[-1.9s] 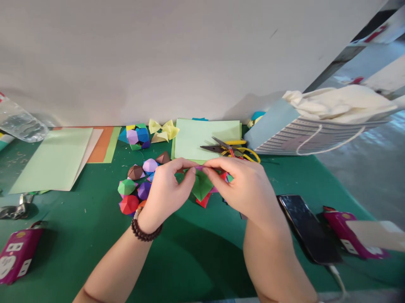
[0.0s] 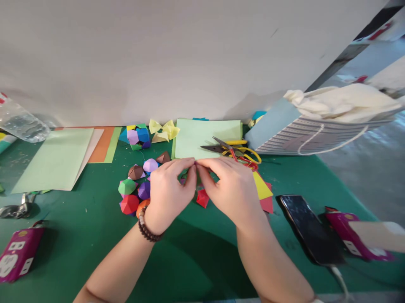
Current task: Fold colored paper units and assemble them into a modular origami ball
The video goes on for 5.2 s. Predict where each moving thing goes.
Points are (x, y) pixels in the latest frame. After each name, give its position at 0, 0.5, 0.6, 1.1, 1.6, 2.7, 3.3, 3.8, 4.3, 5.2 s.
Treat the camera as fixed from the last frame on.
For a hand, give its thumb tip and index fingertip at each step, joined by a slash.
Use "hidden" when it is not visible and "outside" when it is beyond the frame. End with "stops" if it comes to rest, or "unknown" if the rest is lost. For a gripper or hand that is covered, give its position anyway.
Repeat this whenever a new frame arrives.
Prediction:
magenta and green origami unit: (196, 172) (199, 171) (199, 172) (198, 175) (196, 175) (202, 179) (201, 176) (206, 175) (205, 174) (202, 179)
left hand: (192, 168)/(201, 164) (194, 166)/(201, 164) (194, 166)/(202, 164) (197, 167)/(203, 167) (192, 173)/(198, 173) (202, 180)/(209, 172) (195, 170)/(199, 167) (197, 170)/(199, 169) (194, 168)/(194, 169) (198, 170)/(202, 173)
right hand: (203, 166)/(196, 168) (207, 167)/(200, 167) (208, 167)/(201, 167) (207, 168)/(203, 171) (202, 171)/(202, 176) (207, 171)/(206, 173) (205, 168)/(201, 169) (211, 168)/(209, 167) (211, 166)/(210, 167) (209, 171)/(205, 173)

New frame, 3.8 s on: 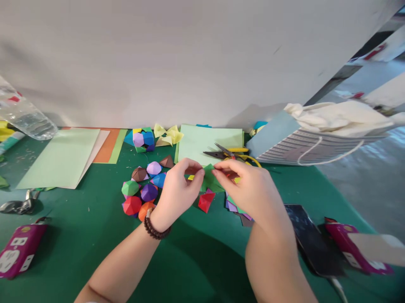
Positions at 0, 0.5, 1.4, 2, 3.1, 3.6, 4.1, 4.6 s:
magenta and green origami unit: (210, 178) (209, 177) (206, 182) (210, 188) (212, 191) (209, 187) (205, 184) (205, 176)
left hand: (201, 173)/(203, 172) (199, 172)/(199, 172) (202, 173)/(207, 176) (207, 174)/(210, 179) (209, 178)/(208, 179) (203, 175)/(210, 176) (202, 173)/(207, 175) (200, 173)/(206, 172)
right hand: (216, 172)/(213, 171) (216, 170)/(214, 171) (213, 175)/(209, 177) (214, 178)/(212, 181) (219, 178)/(212, 188) (213, 177)/(211, 180) stops

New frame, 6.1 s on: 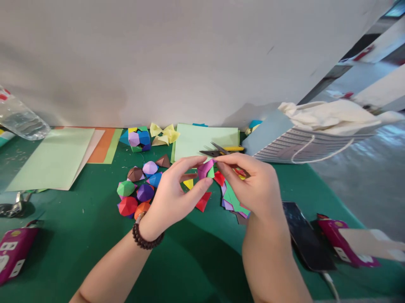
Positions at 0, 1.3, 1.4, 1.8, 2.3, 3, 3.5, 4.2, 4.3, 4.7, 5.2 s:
magenta and green origami unit: (206, 170) (202, 175) (199, 173) (203, 166) (210, 173) (206, 172) (197, 174) (196, 172) (198, 172) stops
left hand: (211, 179)/(210, 161) (208, 169)/(207, 170) (207, 168)/(204, 168) (212, 178)/(208, 168) (204, 166)/(201, 171) (198, 165)/(195, 174) (187, 164)/(187, 171) (188, 162)/(188, 160) (190, 161)/(190, 161) (192, 160)/(192, 159) (190, 160)/(190, 164)
right hand: (219, 163)/(211, 163) (211, 164)/(209, 170) (210, 164)/(207, 167) (214, 170)/(214, 169) (221, 172)/(223, 174) (218, 175)/(219, 166) (210, 173)/(212, 163) (207, 168)/(208, 162) (208, 167)/(207, 163) (207, 162)/(206, 159) (205, 161)/(203, 161)

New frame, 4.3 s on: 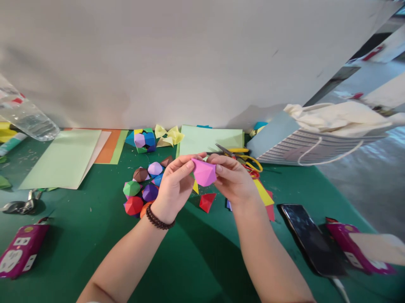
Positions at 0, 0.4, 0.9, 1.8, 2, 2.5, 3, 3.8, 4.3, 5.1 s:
magenta and green origami unit: (204, 172) (208, 170) (207, 171) (201, 166) (206, 169) (211, 168) (208, 164) (205, 164) (203, 160) (201, 166)
left hand: (197, 161)/(197, 161) (199, 160)/(198, 159) (197, 161)/(197, 164) (194, 164)/(205, 159) (197, 167)/(210, 162) (204, 162)/(213, 161) (210, 173)/(212, 152) (204, 172)/(207, 153) (203, 169)/(200, 151) (207, 169)/(210, 161)
right hand: (215, 167)/(213, 163) (213, 162)/(212, 159) (211, 161)/(209, 161) (208, 167)/(204, 162) (212, 166)/(207, 165) (222, 164)/(216, 167) (218, 159)/(213, 155) (216, 159)/(211, 156) (222, 157)/(218, 160) (212, 167)/(211, 170)

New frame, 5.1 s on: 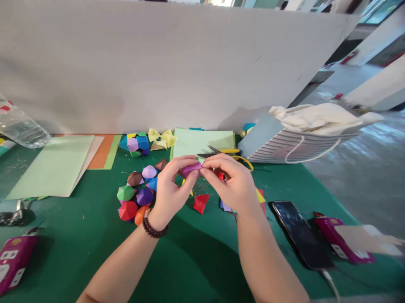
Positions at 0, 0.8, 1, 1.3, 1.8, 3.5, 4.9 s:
magenta and green origami unit: (192, 169) (191, 173) (191, 174) (192, 172) (189, 171) (190, 183) (192, 259)
left hand: (197, 172)/(199, 164) (198, 172)/(196, 166) (198, 171)/(197, 167) (200, 173)/(197, 167) (197, 169)/(194, 168) (180, 166)/(200, 173) (188, 266)/(179, 241)
right hand: (202, 170)/(202, 173) (202, 169)/(195, 168) (202, 168)/(197, 169) (202, 167)/(197, 166) (200, 166)/(197, 169) (219, 212)/(219, 193) (214, 258)/(209, 241)

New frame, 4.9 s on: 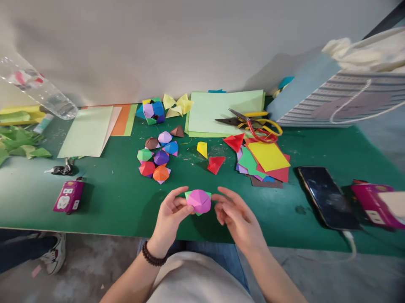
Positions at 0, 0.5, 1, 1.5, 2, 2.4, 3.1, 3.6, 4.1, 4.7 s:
magenta and green origami unit: (199, 201) (205, 209) (217, 247) (211, 220) (193, 213) (182, 190) (181, 161) (190, 150) (168, 133) (175, 134)
lavender origami unit: (165, 137) (165, 137) (165, 137) (165, 137) (165, 137) (165, 137) (165, 137) (165, 137) (159, 140) (153, 141)
brown domed origami unit: (152, 144) (152, 144) (152, 144) (152, 144) (152, 144) (152, 144) (152, 144) (152, 144) (149, 146) (140, 145)
left hand: (195, 205)/(189, 189) (201, 216)/(195, 199) (206, 244)/(209, 249) (202, 232)/(202, 211) (189, 204)/(184, 212) (163, 187)/(163, 184) (156, 172)/(146, 139) (157, 170)/(150, 138) (151, 176)/(147, 144) (146, 170)/(145, 145)
right hand: (220, 202)/(216, 190) (217, 208)/(211, 198) (229, 236)/(225, 226) (222, 218)/(219, 210) (202, 208)/(198, 200) (181, 197)/(183, 185) (177, 164)/(182, 157) (186, 147)/(183, 149) (165, 125)/(166, 135) (171, 132)/(171, 139)

